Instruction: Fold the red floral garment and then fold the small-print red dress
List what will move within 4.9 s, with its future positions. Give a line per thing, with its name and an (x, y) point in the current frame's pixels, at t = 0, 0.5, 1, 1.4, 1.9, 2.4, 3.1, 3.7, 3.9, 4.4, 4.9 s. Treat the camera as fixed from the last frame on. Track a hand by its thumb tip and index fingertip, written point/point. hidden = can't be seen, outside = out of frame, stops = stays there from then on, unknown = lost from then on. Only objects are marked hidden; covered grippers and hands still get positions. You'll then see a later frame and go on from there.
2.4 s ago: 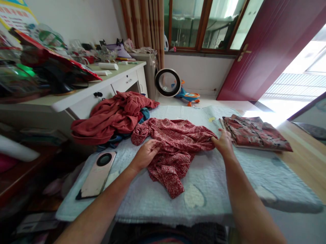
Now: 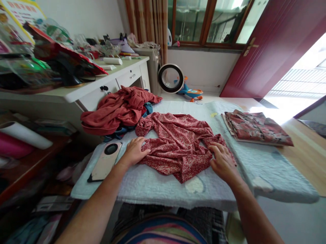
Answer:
small-print red dress: (178, 144) (178, 145) (178, 147) (177, 147) (175, 152) (173, 154) (174, 154) (173, 152) (173, 152) (171, 152) (170, 152)
left hand: (150, 149)/(149, 141) (143, 149)/(140, 153) (155, 147)/(160, 136) (140, 152)/(140, 155) (164, 116)/(167, 116) (162, 123)/(163, 124) (166, 121)/(165, 124) (162, 124)/(163, 126) stops
right hand: (213, 160)/(205, 151) (212, 162)/(208, 165) (205, 143)/(202, 136) (219, 145)/(217, 146) (197, 119)/(197, 118) (197, 127)/(195, 127) (191, 122)/(193, 126) (197, 127)/(194, 127) (197, 128)/(197, 129) (194, 137)/(191, 137) (197, 134)/(195, 137)

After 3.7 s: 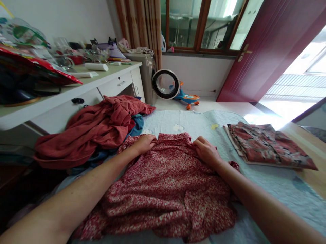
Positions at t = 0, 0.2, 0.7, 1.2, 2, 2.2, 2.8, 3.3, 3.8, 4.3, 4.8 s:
small-print red dress: (167, 183) (167, 183) (165, 184) (164, 183) (175, 188) (176, 189) (175, 190) (176, 190) (173, 190) (174, 189) (175, 187)
left hand: (154, 143)/(155, 144) (153, 141)/(155, 144) (152, 144)/(154, 145) (154, 143)/(155, 145) (181, 150)/(180, 153) (182, 147)/(180, 150) (178, 143)/(175, 146) (182, 149)/(184, 143) (163, 145)/(172, 139) (151, 166)/(150, 169) (157, 162)/(159, 161)
right hand: (197, 146)/(193, 146) (197, 148)/(197, 149) (194, 162)/(190, 162) (197, 157)/(195, 160) (200, 158)/(198, 158) (197, 159)/(195, 157) (195, 159)/(194, 159) (198, 157)/(195, 156) (192, 157)/(191, 156) (203, 163)/(202, 160) (203, 164)/(203, 160)

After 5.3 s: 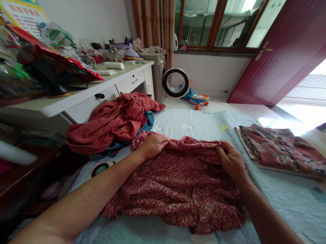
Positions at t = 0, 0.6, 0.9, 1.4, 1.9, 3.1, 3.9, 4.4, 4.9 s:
small-print red dress: (181, 180) (183, 173) (183, 163) (181, 152) (182, 151) (183, 152) (180, 157) (182, 157) (182, 154)
left hand: (168, 142)/(171, 144) (168, 124)/(170, 124) (172, 119)/(173, 116) (174, 108)/(176, 104) (173, 117)/(172, 114) (174, 127)/(175, 124) (148, 137)/(155, 130) (141, 117)/(140, 108) (154, 160)/(159, 151)
right hand: (217, 146)/(214, 145) (211, 128)/(212, 130) (208, 119)/(205, 120) (204, 102)/(202, 103) (199, 116)/(201, 113) (215, 128)/(214, 126) (244, 142)/(238, 139) (240, 154)/(236, 144) (208, 182)/(201, 170)

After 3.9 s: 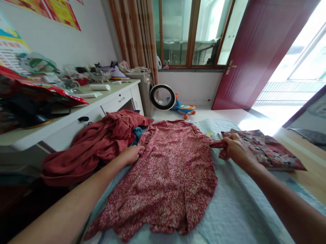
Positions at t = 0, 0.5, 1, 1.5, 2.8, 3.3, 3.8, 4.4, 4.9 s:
small-print red dress: (171, 171) (172, 171) (172, 168) (173, 169) (175, 176) (180, 175) (177, 177) (178, 175) (178, 179)
left hand: (137, 155)/(144, 146) (129, 136)/(127, 127) (143, 180)/(148, 168) (147, 237)/(157, 212) (164, 224)/(169, 225) (159, 168)/(164, 165) (179, 238)/(180, 231) (143, 228)/(153, 217) (141, 217)/(144, 219)
right hand: (224, 147)/(220, 145) (224, 159)/(219, 150) (200, 193)/(192, 182) (234, 211)/(226, 209) (242, 219)/(234, 204) (248, 220)/(236, 211) (235, 203)/(227, 194) (213, 181)/(208, 177) outside

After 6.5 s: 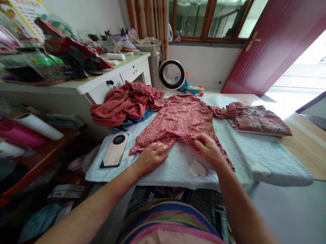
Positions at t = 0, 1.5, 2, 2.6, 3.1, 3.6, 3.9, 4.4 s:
small-print red dress: (183, 123) (184, 132) stops
left hand: (164, 158)/(168, 157) (179, 176)/(183, 169) (180, 172)/(182, 171) (180, 172)/(182, 173) (179, 174)/(185, 166) (180, 173)/(185, 173) (151, 154)/(151, 145) (138, 152)/(139, 141)
right hand: (194, 141)/(194, 143) (192, 164)/(184, 163) (229, 161)/(229, 156) (241, 162)/(240, 163) (232, 159)/(232, 160) (197, 148)/(195, 144) stops

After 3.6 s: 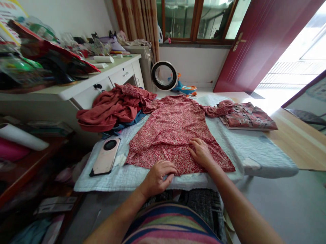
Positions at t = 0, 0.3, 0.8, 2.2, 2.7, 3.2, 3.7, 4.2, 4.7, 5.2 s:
left hand: (173, 175)/(179, 174) (143, 157)/(143, 149) (131, 157)/(131, 146) (138, 144)/(137, 142) (137, 141)/(138, 133) (121, 144)/(126, 141) (165, 172)/(168, 168) (170, 173)/(169, 173) (175, 177)/(175, 176) (160, 166)/(163, 163)
right hand: (190, 147)/(188, 144) (189, 148)/(189, 144) (189, 148)/(189, 145) (190, 148)/(189, 145) (190, 148)/(189, 145) (191, 148)/(189, 145) (187, 153)/(186, 153) (177, 170)/(177, 172) (180, 170)/(177, 173) (178, 175)/(176, 178)

